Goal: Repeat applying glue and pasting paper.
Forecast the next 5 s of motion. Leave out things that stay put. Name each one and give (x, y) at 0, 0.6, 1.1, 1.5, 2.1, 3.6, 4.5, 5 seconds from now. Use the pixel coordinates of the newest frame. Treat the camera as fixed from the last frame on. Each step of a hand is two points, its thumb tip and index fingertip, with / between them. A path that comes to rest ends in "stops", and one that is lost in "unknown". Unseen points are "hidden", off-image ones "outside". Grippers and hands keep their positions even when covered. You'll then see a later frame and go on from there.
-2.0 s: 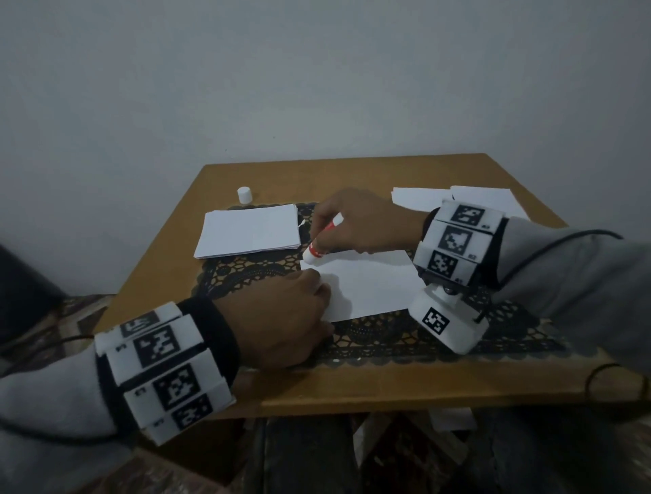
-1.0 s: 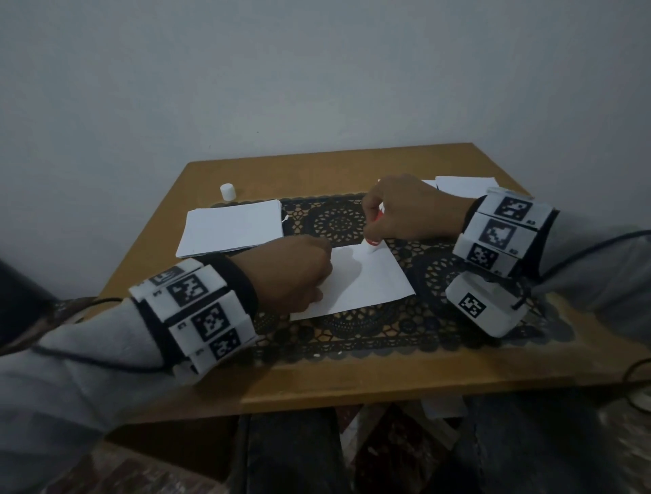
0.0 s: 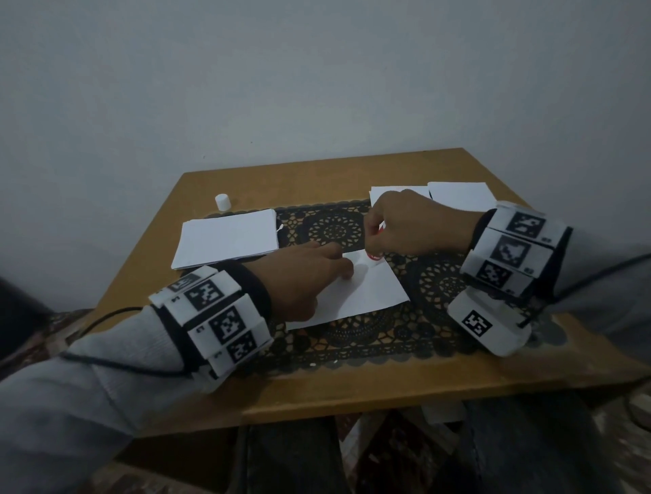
red and white glue stick: (376, 244) (410, 276) (416, 242) (402, 238) (340, 230) (364, 298) (389, 222) (370, 229)
white paper sheet: (344, 288) (346, 287) (337, 289) (318, 290) (321, 288) (318, 277) (332, 269) (330, 274)
left hand: (318, 298)/(356, 268) (338, 302)/(362, 268) (337, 284)/(339, 235) (306, 263)/(337, 257) (320, 290)/(316, 255) (317, 227)/(328, 223) (304, 274)/(325, 264) (312, 284)/(322, 268)
right hand: (368, 246)/(375, 254) (391, 279)/(397, 289) (405, 229)/(404, 241) (392, 227)/(391, 240) (329, 224)/(333, 231) (345, 294)/(354, 303) (373, 220)/(380, 222) (358, 227)/(361, 232)

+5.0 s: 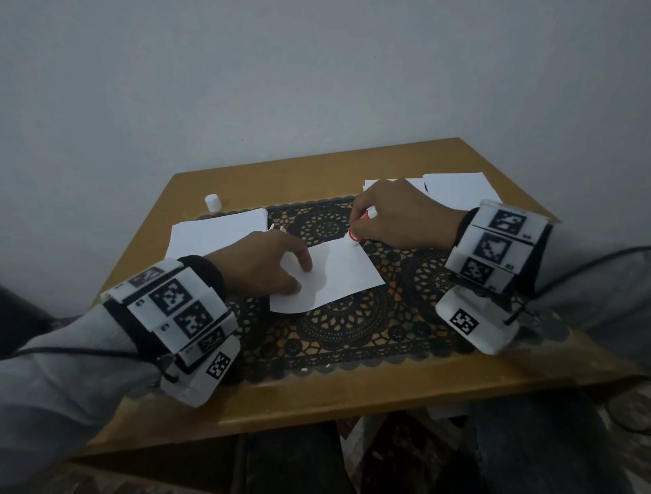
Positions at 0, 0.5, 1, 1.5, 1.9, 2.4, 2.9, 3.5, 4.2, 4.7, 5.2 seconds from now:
red and white glue stick: (360, 226) (362, 251) (390, 277) (344, 156) (329, 171) (328, 167) (333, 166) stops
white paper sheet: (322, 274) (319, 278) (314, 280) (321, 276) (317, 272) (317, 272) (317, 277) (324, 279) (322, 277) (307, 299) (307, 299)
white paper sheet: (461, 191) (461, 191) (461, 191) (461, 191) (461, 191) (461, 191) (461, 191) (485, 193) (466, 159) (322, 206) (299, 249)
left hand: (303, 285)/(314, 268) (307, 295)/(318, 259) (309, 296)/(320, 260) (307, 289)/(326, 269) (309, 288)/(327, 269) (309, 289)/(326, 271) (307, 289)/(327, 269) (310, 289)/(330, 266) (315, 296)/(331, 268) (283, 213)/(289, 215) (269, 232)/(260, 240)
right hand: (349, 225)/(353, 229) (355, 246)/(361, 256) (376, 269)/(377, 267) (351, 171)/(361, 168) (335, 187)/(343, 168) (337, 189)/(342, 172) (408, 191)/(409, 172) (453, 224)/(459, 219) (452, 153)/(466, 150) (372, 154)/(380, 156) (361, 239)/(371, 236)

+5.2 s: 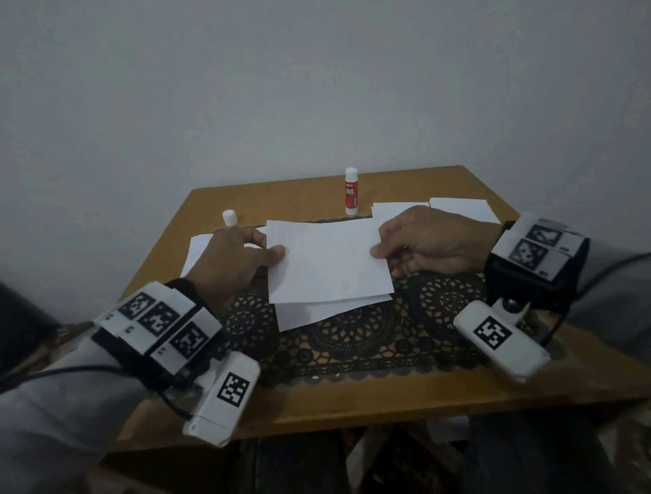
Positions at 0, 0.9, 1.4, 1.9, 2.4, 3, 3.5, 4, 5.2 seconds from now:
white paper sheet: (329, 261) (327, 285) (329, 288) (330, 292) (324, 292) (321, 290) (319, 291) (329, 288) (328, 285)
left hand: (286, 247)/(277, 254) (284, 275)/(254, 291) (287, 282)/(259, 293) (300, 291)/(291, 261) (306, 318)/(302, 274) (298, 315)/(297, 272) (333, 362)/(334, 306) (329, 314)/(323, 273) (320, 301)/(304, 275)
right hand: (371, 257)/(381, 254) (361, 267)/(379, 274) (361, 275)/(378, 277) (360, 275)/(371, 263) (328, 324)/(337, 266) (308, 343)/(314, 280) (350, 341)/(348, 279) (359, 359)/(353, 293) (365, 281)/(374, 274)

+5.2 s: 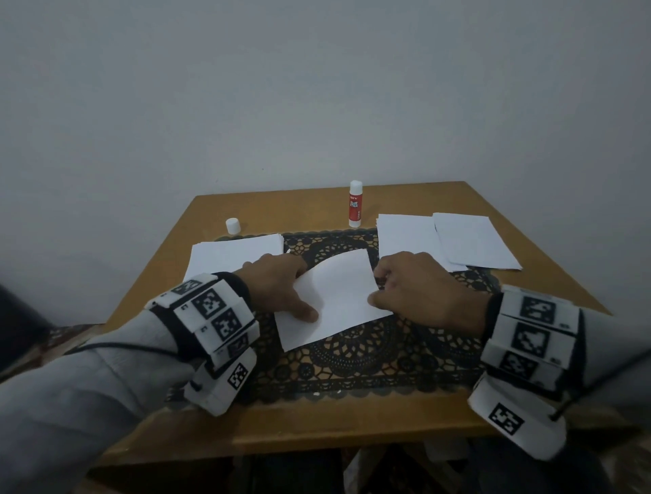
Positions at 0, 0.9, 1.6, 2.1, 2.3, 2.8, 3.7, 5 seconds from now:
red and white glue stick: (355, 204) (355, 204) (355, 204) (355, 204) (355, 204) (355, 204) (355, 204) (346, 242)
white paper sheet: (332, 298) (236, 253) stops
white paper sheet: (410, 237) (410, 237) (410, 237) (410, 237) (424, 241) (426, 238) (346, 306) (342, 323)
left hand: (323, 314)/(307, 287) (199, 252)/(195, 245) (248, 238)/(250, 233) (399, 272)/(403, 244) (398, 269)/(405, 248) (397, 243)/(398, 251) (282, 280)/(307, 288) (307, 316)/(331, 309)
right hand: (368, 295)/(377, 288) (281, 240)/(285, 239) (329, 252)/(339, 257) (430, 240)/(437, 243) (430, 240)/(438, 241) (429, 222)/(435, 226) (407, 233)/(411, 226) (346, 230)/(353, 240)

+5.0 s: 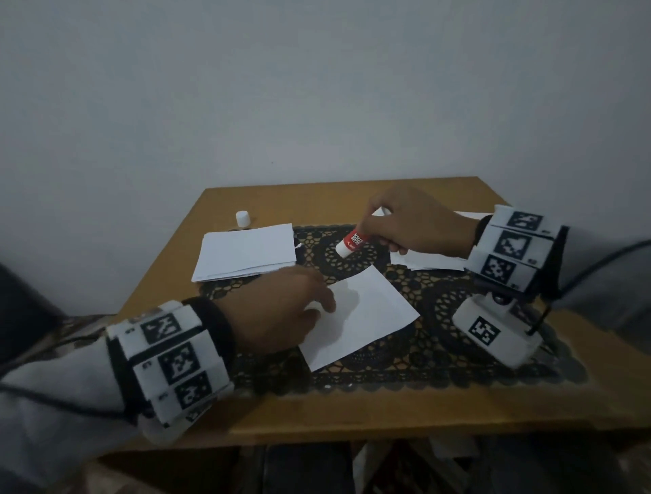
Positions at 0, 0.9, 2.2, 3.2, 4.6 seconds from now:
red and white glue stick: (358, 235) (341, 268) (397, 277) (427, 265) (429, 282)
white paper sheet: (355, 316) (349, 313) (355, 317) (356, 330) (356, 332)
left hand: (318, 309)/(342, 303) (362, 393)/(367, 332) (358, 328)/(369, 289) (354, 307)/(346, 287) (361, 322)/(337, 297)
right hand: (358, 223)/(365, 234) (329, 272)/(338, 269) (379, 274)/(396, 276) (417, 246)/(435, 261) (415, 262)/(427, 277)

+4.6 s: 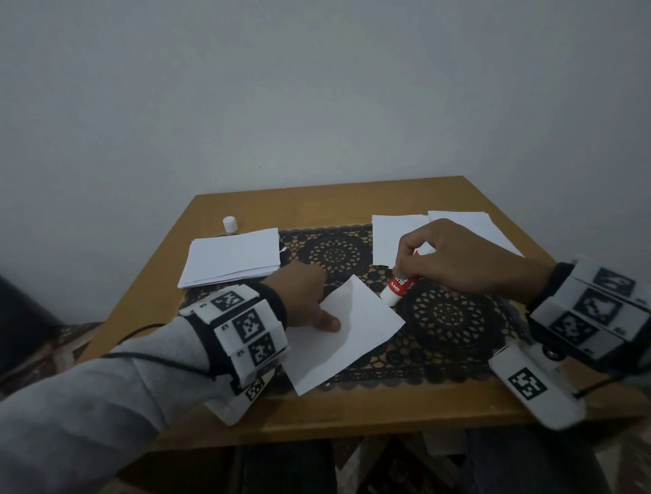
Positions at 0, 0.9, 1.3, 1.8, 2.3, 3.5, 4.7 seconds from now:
red and white glue stick: (403, 282) (371, 257) (341, 225) (348, 253) (353, 289) (381, 261) (389, 265)
white paper sheet: (335, 332) (320, 301) (319, 304) (324, 308) (326, 309) (324, 314) (329, 293)
left hand: (342, 323)/(318, 299) (315, 302)/(307, 269) (322, 308)/(315, 269) (319, 307)/(317, 271) (321, 310)/(325, 273) (295, 292)/(306, 299) (302, 292)/(316, 285)
right hand: (390, 262)/(401, 277) (358, 250)/(368, 256) (331, 220)/(340, 225) (336, 248)/(346, 250) (337, 286)/(352, 287) (371, 256)/(376, 262) (377, 260)/(381, 267)

